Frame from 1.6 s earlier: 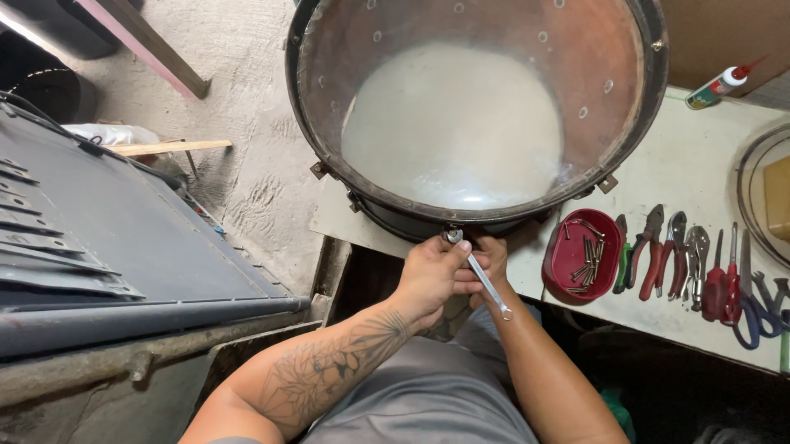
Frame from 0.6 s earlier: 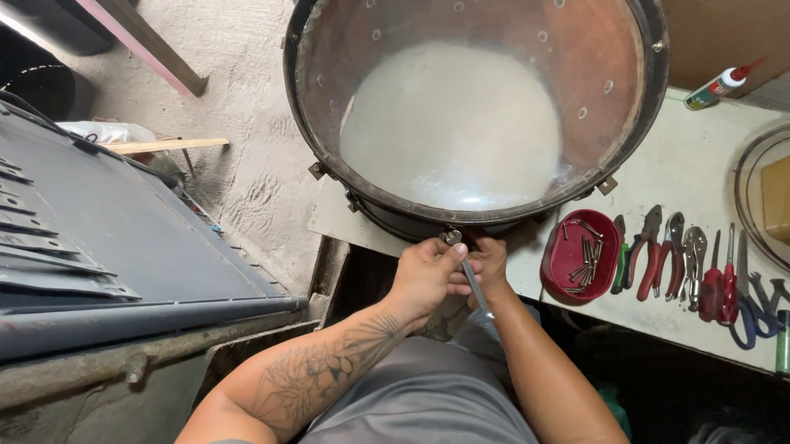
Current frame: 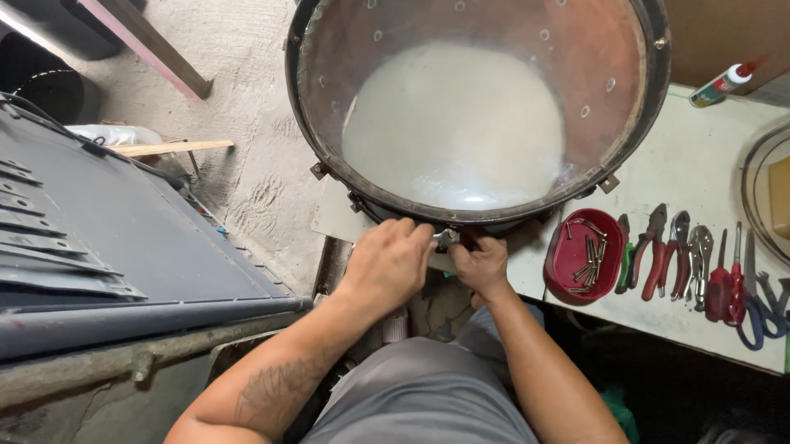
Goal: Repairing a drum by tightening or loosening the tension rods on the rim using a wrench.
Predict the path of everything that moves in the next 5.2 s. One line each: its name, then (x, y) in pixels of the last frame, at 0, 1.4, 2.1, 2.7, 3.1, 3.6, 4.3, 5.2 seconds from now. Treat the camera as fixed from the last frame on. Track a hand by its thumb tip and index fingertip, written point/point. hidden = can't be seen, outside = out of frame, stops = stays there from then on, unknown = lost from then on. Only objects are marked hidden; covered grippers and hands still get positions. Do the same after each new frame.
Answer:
silver combination wrench: (432, 242) (450, 252) (463, 282) (427, 234) (446, 287) (433, 245) (472, 280) (420, 245)
left hand: (431, 241)/(422, 240) (454, 248)/(450, 250) (462, 249)/(458, 253) (424, 237)/(417, 236) (454, 253)/(459, 261) (445, 246)/(433, 249) (460, 249)/(460, 252) (436, 249)/(429, 246)

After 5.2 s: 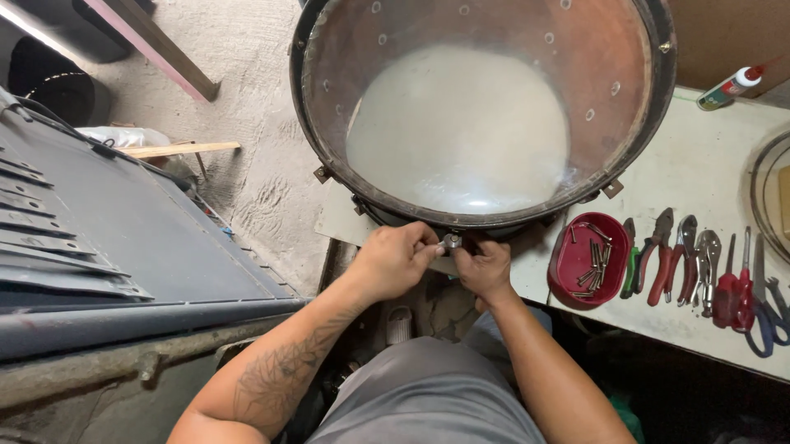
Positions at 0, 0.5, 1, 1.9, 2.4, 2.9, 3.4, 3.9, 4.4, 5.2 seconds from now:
black drum with clear head: (475, 95) (477, 91) (472, 88) (463, 95) (455, 108) (465, 98) (455, 90) (451, 84) (455, 89) (459, 89)
silver combination wrench: (426, 247) (404, 219) (397, 214) (370, 226) (325, 220) (309, 155) (296, 134) (278, 98) (282, 97) (285, 100)
left hand: (442, 251)/(434, 247) (404, 216)/(411, 205) (416, 210)/(408, 196) (383, 225)/(372, 209) (341, 227)/(333, 206) (322, 157)/(326, 146) (313, 137)/(316, 125) (280, 87)/(304, 92) (287, 83)/(307, 92) (313, 106)/(316, 90)
right hand: (460, 246)/(464, 249) (456, 242)/(458, 233) (464, 237)/(464, 234) (579, 207)/(595, 190) (540, 254)/(541, 239) (480, 264)/(486, 252) (456, 261)/(468, 243) (606, 192)/(620, 170) (625, 189)/(619, 182) (624, 159)/(628, 154)

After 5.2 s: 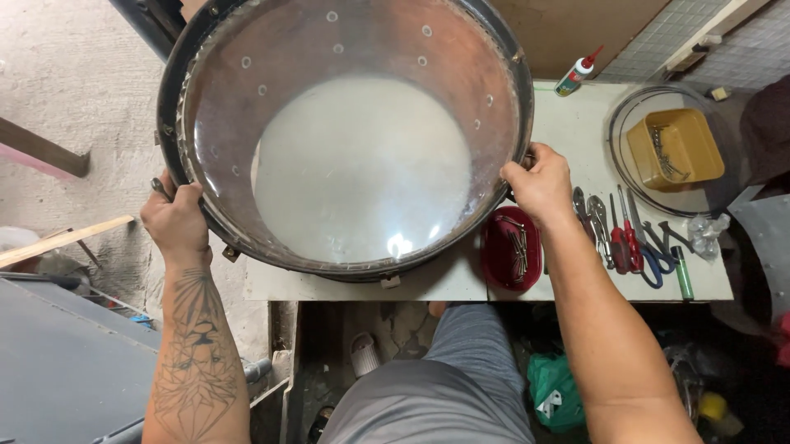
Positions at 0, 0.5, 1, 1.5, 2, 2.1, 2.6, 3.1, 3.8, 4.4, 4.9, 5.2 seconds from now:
black drum with clear head: (348, 130) (353, 131) (349, 129) (328, 114) (325, 111) (327, 111) (339, 113) (348, 120) (360, 126) (366, 124) (361, 128) (367, 135)
silver combination wrench: (160, 189) (165, 188) (168, 186) (163, 190) (163, 186) (161, 185) (147, 158) (147, 160) (148, 170) (137, 154) (143, 149) (127, 158)
left hand: (195, 186)/(195, 169) (198, 187)/(183, 162) (204, 187)/(190, 163) (200, 174)/(186, 158) (195, 184)/(193, 179) (195, 186)/(194, 175) (181, 157)/(176, 183) (189, 156)/(185, 171) (185, 147)/(180, 146) (179, 134)/(174, 133) (177, 131)/(179, 146) (147, 137)/(154, 153)
right hand: (508, 169)/(510, 163) (508, 167)/(513, 148) (528, 140)/(523, 151) (490, 155)/(521, 183) (504, 163)/(522, 177) (505, 163)/(520, 181) (507, 161)/(525, 185) (511, 154)/(512, 152) (510, 154)/(512, 157) (507, 163)/(512, 171) (499, 159)/(502, 169) (511, 153)/(508, 165)

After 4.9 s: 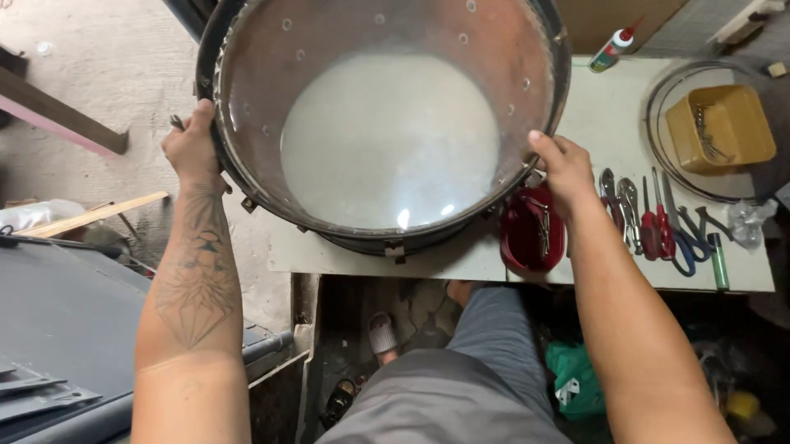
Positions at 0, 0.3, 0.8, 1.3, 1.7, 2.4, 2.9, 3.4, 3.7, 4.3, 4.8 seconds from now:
silver combination wrench: (178, 123) (163, 130) (256, 279) (326, 304) (330, 308) (459, 317) (426, 318) (514, 296) (529, 258) (414, 295) (408, 295)
metal tension rod: hidden hidden hidden hidden hidden (484, 259) (434, 285) (544, 218) hidden hidden hidden
left hand: (208, 105)/(211, 120) (182, 110)/(188, 127) (276, 278)/(268, 278) (333, 311)/(329, 315) (341, 311)/(334, 309) (467, 303)/(475, 289) (442, 300)/(440, 293) (510, 298)/(509, 285) (523, 265)/(531, 246) (423, 299)/(420, 287) (421, 297)/(418, 287)
right hand: (526, 136)/(529, 148) (539, 130)/(535, 143) (570, 225)/(573, 219) (541, 215)/(546, 215) (538, 219)/(535, 224) (490, 255)/(497, 261) (440, 277)/(443, 281) (548, 232)/(548, 229) (556, 222)/(560, 222) (549, 220)/(550, 225) (541, 203)/(551, 212)

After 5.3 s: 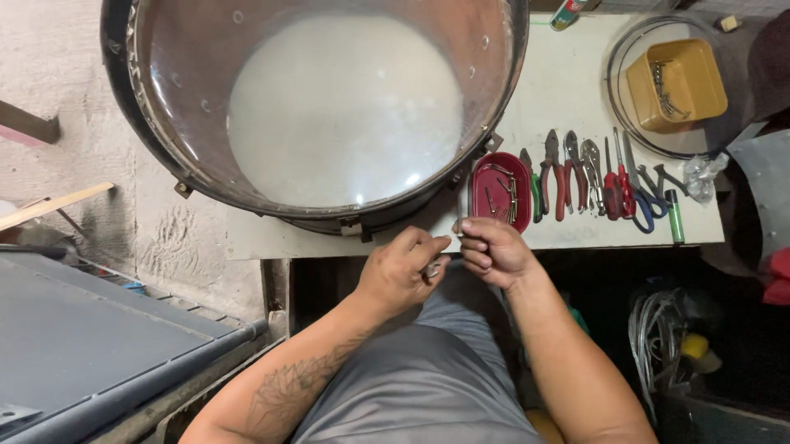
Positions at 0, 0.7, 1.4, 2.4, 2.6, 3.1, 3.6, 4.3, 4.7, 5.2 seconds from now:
silver combination wrench: (431, 269) (355, 286) (359, 278) (353, 278) (354, 279) (352, 278) (348, 277) (357, 282) (313, 283) (308, 274)
metal tension rod: (459, 220) (494, 192) hidden hidden hidden hidden hidden hidden hidden hidden
metal tension rod: hidden hidden hidden hidden hidden hidden (494, 214) (379, 264) (344, 246) (338, 238)
left hand: (444, 261)/(448, 246) (366, 286)/(363, 273) (369, 280)/(365, 267) (364, 280)/(360, 270) (364, 281)/(361, 270) (363, 280)/(360, 269) (359, 279)/(356, 269) (377, 278)/(371, 259) (335, 268)/(334, 247) (333, 241)/(330, 234)
right hand: (463, 223)/(469, 230) (499, 192)/(504, 194) (526, 183)/(525, 179) (526, 205)/(521, 195) (527, 212)/(521, 200) (498, 218)/(500, 218) (498, 222)/(498, 217) (387, 267)/(389, 251) (358, 239)/(370, 227) (354, 234)/(359, 238)

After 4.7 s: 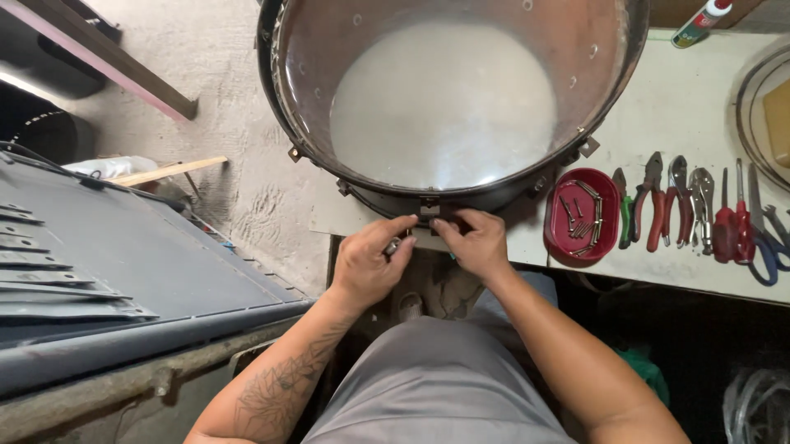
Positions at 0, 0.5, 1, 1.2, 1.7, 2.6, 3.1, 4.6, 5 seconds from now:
silver combination wrench: (393, 247) (393, 232) (406, 234) (405, 233) (408, 233) (421, 230) (416, 224) (394, 226) (406, 216)
metal tension rod: (423, 223) (425, 205) (429, 208) (428, 206) (430, 208) (434, 208) (433, 207) (424, 204) (426, 204)
left hand: (414, 237)/(417, 218) (420, 207)/(419, 200) (424, 206)/(431, 206) (421, 204)/(430, 205) (424, 206)/(430, 207) (429, 212)/(431, 207) (434, 202)/(427, 203) (420, 209)/(406, 206) (432, 205)/(417, 203)
right hand: (435, 222)/(448, 213) (433, 216)/(436, 220) (430, 216)/(431, 215) (429, 214)/(427, 212) (427, 213)/(429, 208) (428, 211)/(430, 209) (430, 212)/(431, 212) (423, 208)/(432, 221) (423, 210)/(430, 223)

